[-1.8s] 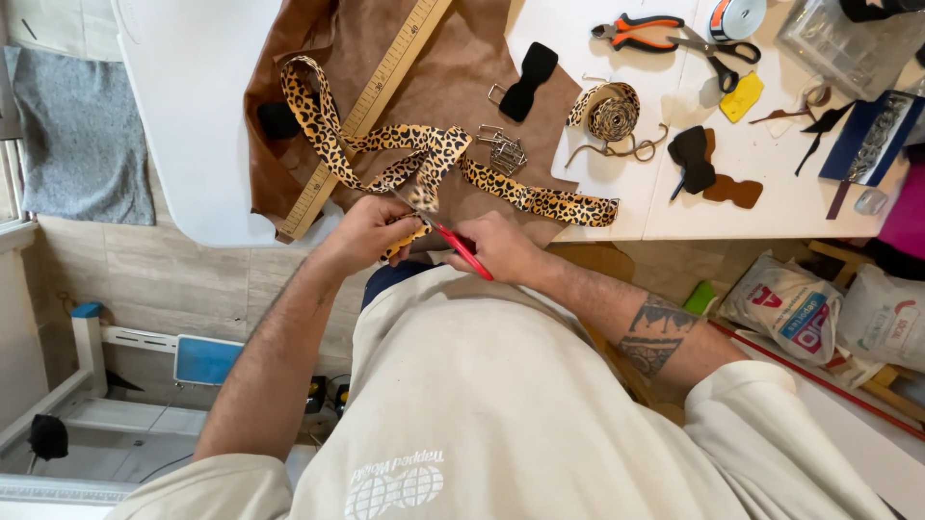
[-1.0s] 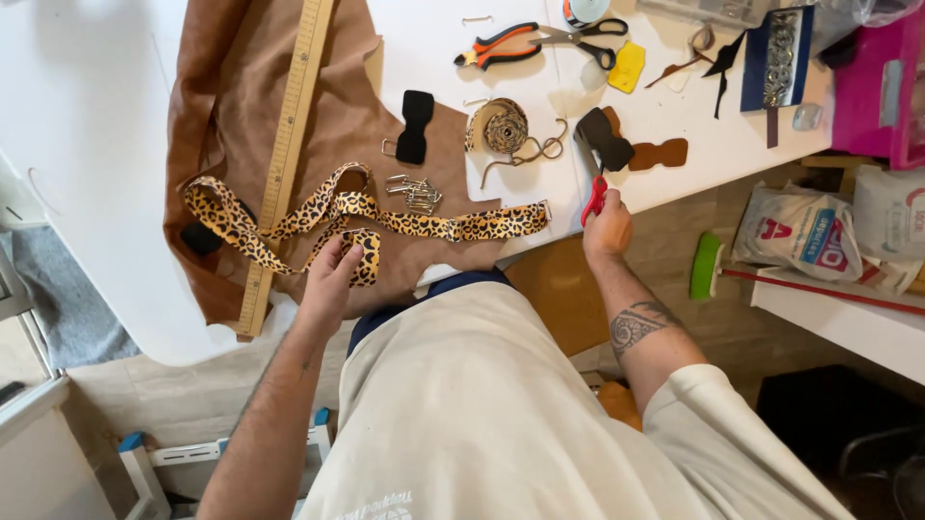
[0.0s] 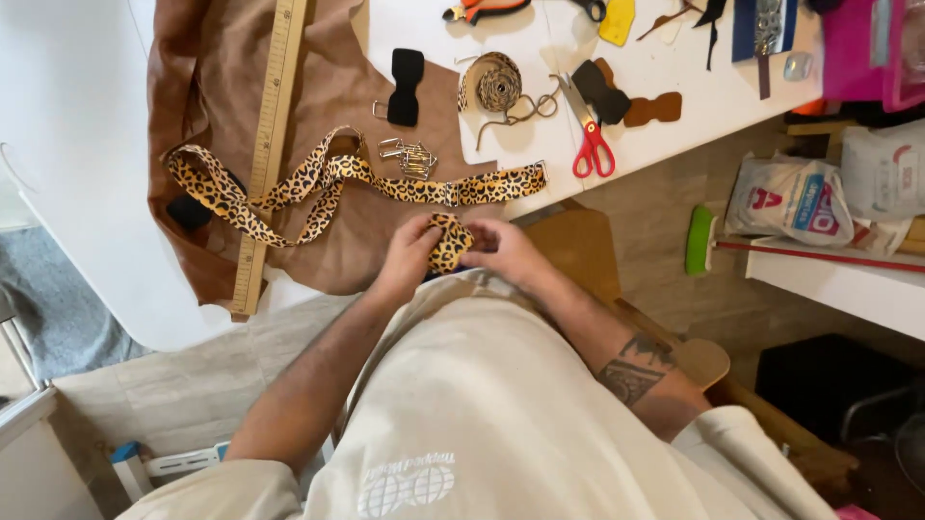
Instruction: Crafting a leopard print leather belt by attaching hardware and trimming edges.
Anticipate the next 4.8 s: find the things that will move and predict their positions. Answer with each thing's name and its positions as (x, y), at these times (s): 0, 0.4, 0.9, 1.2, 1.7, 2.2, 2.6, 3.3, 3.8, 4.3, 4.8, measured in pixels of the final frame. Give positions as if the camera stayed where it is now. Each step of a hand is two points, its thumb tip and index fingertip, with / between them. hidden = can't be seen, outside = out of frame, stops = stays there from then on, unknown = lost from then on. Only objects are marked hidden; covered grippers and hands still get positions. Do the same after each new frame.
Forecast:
long leopard print strap: (341, 168) (341, 168) (350, 148) (348, 134) (343, 138) (347, 136) (359, 135) (353, 142) (348, 139) (338, 150) (343, 150)
short leopard print strap piece: (448, 241) (495, 242) (563, 182) (555, 173) (560, 188) (561, 197) (565, 201) (558, 193) (540, 160) (540, 153) (545, 159)
left hand: (441, 226)/(448, 216) (486, 243)/(467, 191) (537, 178)/(546, 144) (554, 140)/(548, 123) (530, 148)/(528, 140) (541, 155)/(540, 145) (547, 157)/(559, 127) (526, 159)/(531, 117) (521, 165)/(528, 123) (522, 154)/(517, 149) (515, 139)/(516, 130)
right hand: (465, 252)/(469, 219) (510, 244)/(515, 234) (549, 175)/(551, 165) (561, 167)/(560, 161) (564, 176)/(562, 177) (562, 184)/(560, 186) (561, 181)/(560, 185) (546, 176)/(546, 176) (534, 164)/(540, 159) (536, 143)/(541, 142) (547, 148)/(547, 156)

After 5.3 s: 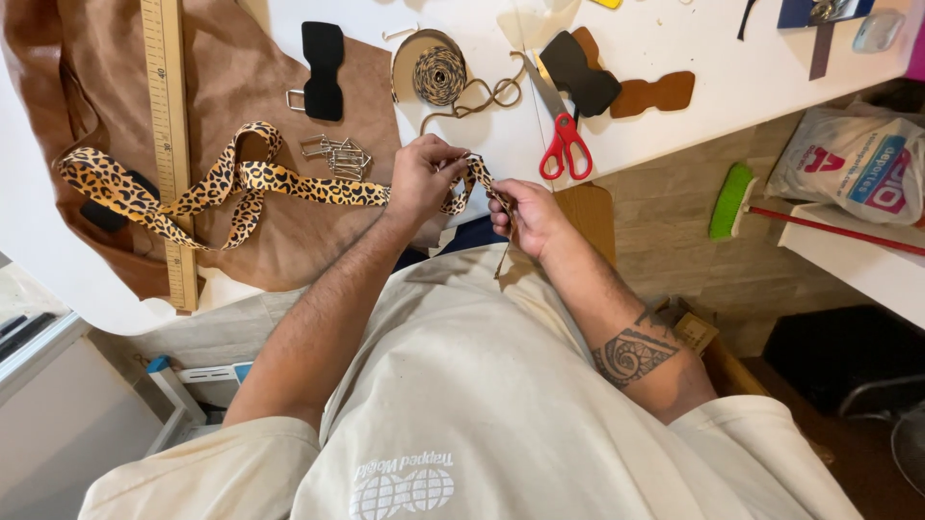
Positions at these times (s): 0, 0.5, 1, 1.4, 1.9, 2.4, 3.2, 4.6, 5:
short leopard print strap piece: (494, 192) (496, 202) (484, 192) (483, 187) (463, 187) (469, 169) (474, 150) (489, 130) (489, 132)
left hand: (462, 165)/(465, 153) (462, 176)/(462, 166) (464, 175)/(463, 166) (463, 175)/(466, 172) (455, 163)/(457, 166) (458, 154)/(455, 156) (454, 176)/(456, 169) (478, 149)/(475, 133) (478, 149)/(478, 128)
right hand: (494, 183)/(496, 189) (494, 177)/(493, 183) (487, 163)/(488, 168) (484, 163)/(481, 147) (494, 175)/(491, 174) (482, 181)/(496, 156) (490, 172)/(494, 173) (575, 94)/(587, 65) (582, 93)/(590, 67)

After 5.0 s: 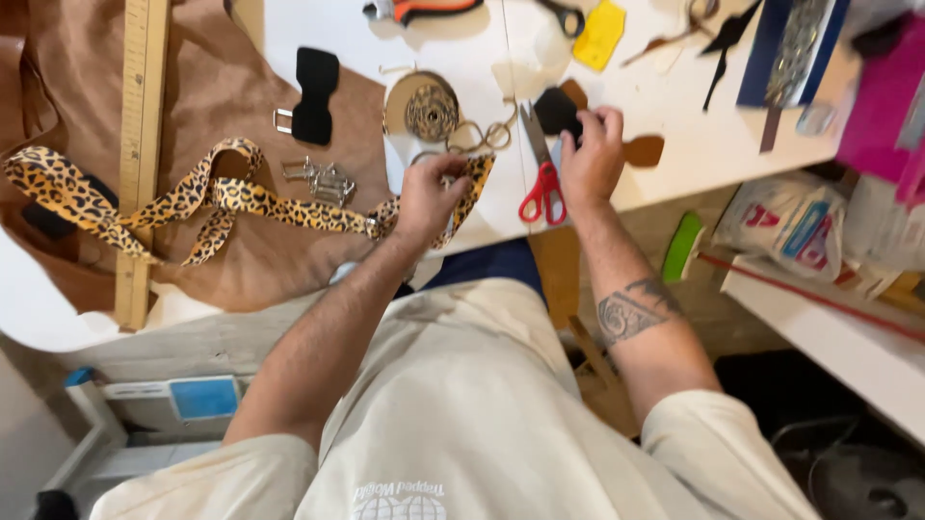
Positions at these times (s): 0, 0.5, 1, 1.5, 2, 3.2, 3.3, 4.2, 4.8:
long leopard print strap: (234, 195) (215, 207) (244, 268) (261, 270) (277, 286) (289, 290) stops
short leopard print strap piece: (478, 168) (473, 190) (470, 213) (453, 196) (467, 219) stops
black bow-shaped leather tab: (568, 117) (544, 158) (604, 116) (511, 252) (495, 229) (522, 331) (520, 328) (590, 332) (587, 328)
left hand: (465, 181)/(467, 161) (461, 199)/(469, 184) (462, 218)/(462, 208) (449, 199)/(449, 188) (463, 221)/(465, 208) (504, 300)/(509, 277) (513, 298)/(509, 277) (576, 304)/(589, 296) (578, 304)/(583, 284)
right hand: (568, 137)/(579, 114) (561, 164)/(566, 160) (616, 106)/(607, 123) (521, 238)/(526, 219) (502, 211)/(501, 181) (567, 281)/(576, 273) (577, 275)/(584, 270) (631, 269)/(639, 263) (647, 241)/(653, 227)

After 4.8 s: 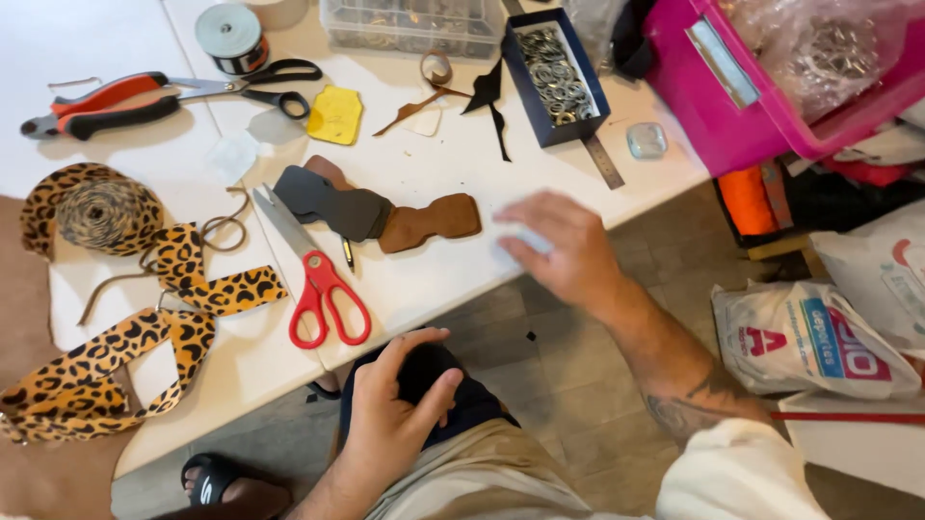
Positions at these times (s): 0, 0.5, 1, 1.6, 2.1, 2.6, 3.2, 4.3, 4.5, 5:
black bow-shaped leather tab: (423, 373) (346, 442) (261, 388) (223, 291) (264, 281) (228, 288) (156, 327) (241, 271) (227, 291) (189, 298)
metal buckle loop: hidden hidden hidden (232, 252) (240, 276) (240, 273) (220, 257) (230, 283) (232, 287) (176, 280)
left hand: (454, 379)/(445, 338) (374, 433)/(358, 399) (288, 385)/(271, 358) (236, 296)/(211, 266) (262, 290)/(235, 267) (237, 280)/(198, 276) (200, 282)/(203, 267) (223, 298)/(171, 261) (232, 293)/(139, 260) (221, 282)/(120, 269)
right hand: (499, 229)/(498, 209) outside outside (251, 253)/(228, 246) (247, 258)/(237, 274) (243, 270)/(250, 264) (275, 268)/(277, 259) (264, 273)/(257, 261) (254, 276)/(242, 271) (225, 283)/(214, 281)

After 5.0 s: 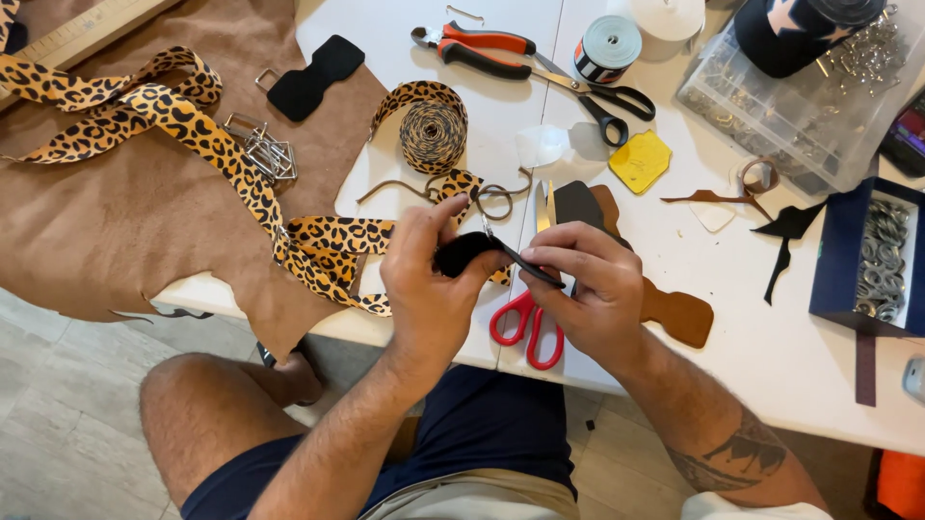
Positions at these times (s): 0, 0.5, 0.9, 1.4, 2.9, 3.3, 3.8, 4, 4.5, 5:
long leopard print strap: (173, 113) (173, 113) (173, 113) (173, 113) (181, 135) (187, 137) (190, 141) stops
short leopard print strap piece: (458, 189) (458, 189) (458, 189) (458, 189) (457, 256) (454, 257) (452, 258) (452, 257) (455, 251) (463, 261)
black bow-shaped leather tab: (487, 251) (495, 266) (449, 322) (480, 323) (513, 258) (510, 260) (509, 260) (507, 259) (511, 258) (515, 260)
metal buckle loop: (490, 233) (511, 234) hidden hidden hidden hidden (542, 252) (541, 252) hidden hidden
left hand: (511, 255)/(462, 197) (514, 283)/(493, 220) (448, 307)/(461, 294) (458, 307)/(455, 278) (467, 273)/(462, 248) (469, 280)/(462, 252) (469, 279)/(461, 255) (469, 278)/(461, 254) (474, 277)/(469, 247) (474, 248)/(483, 243)
right hand: (521, 261)/(520, 256) (491, 303)/(502, 260) (520, 321)/(506, 248) (491, 328)/(491, 305) (514, 255)/(517, 239) (513, 253)/(516, 243) (514, 251)/(514, 242) (515, 252)/(513, 243) (515, 248)/(514, 244) (520, 253)/(520, 254)

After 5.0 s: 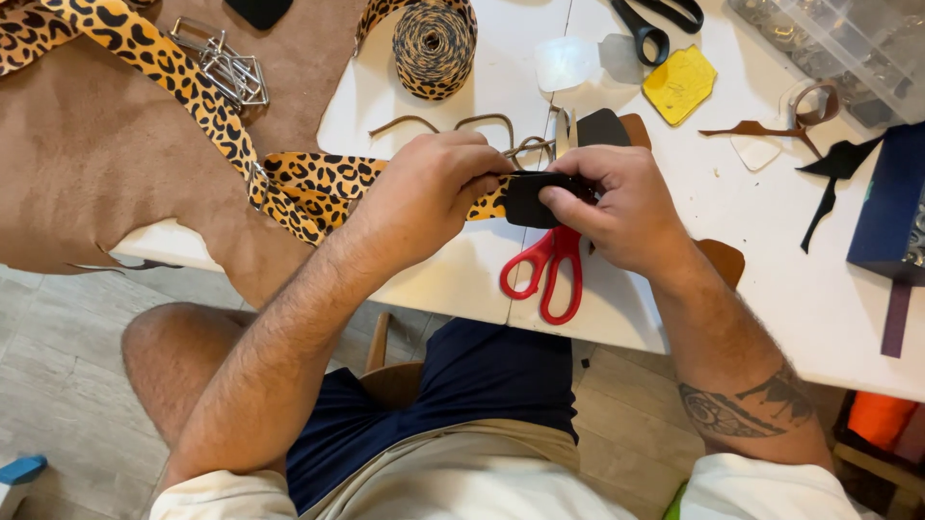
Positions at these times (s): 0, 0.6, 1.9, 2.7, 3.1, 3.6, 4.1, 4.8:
long leopard print strap: (130, 36) (138, 41) (157, 43) (151, 59) (153, 66) (159, 69) (168, 75) (170, 79)
black bow-shaped leather tab: (541, 198) (533, 202) (531, 198) (521, 203) (523, 203) (531, 195) (527, 195) (523, 195)
left hand: (494, 182)/(505, 176) (509, 188)/(503, 184) (515, 197)/(504, 172) (506, 207)/(501, 168) (502, 210)/(503, 166) (477, 214)/(523, 139) (478, 191)/(494, 162) (481, 195)/(489, 173)

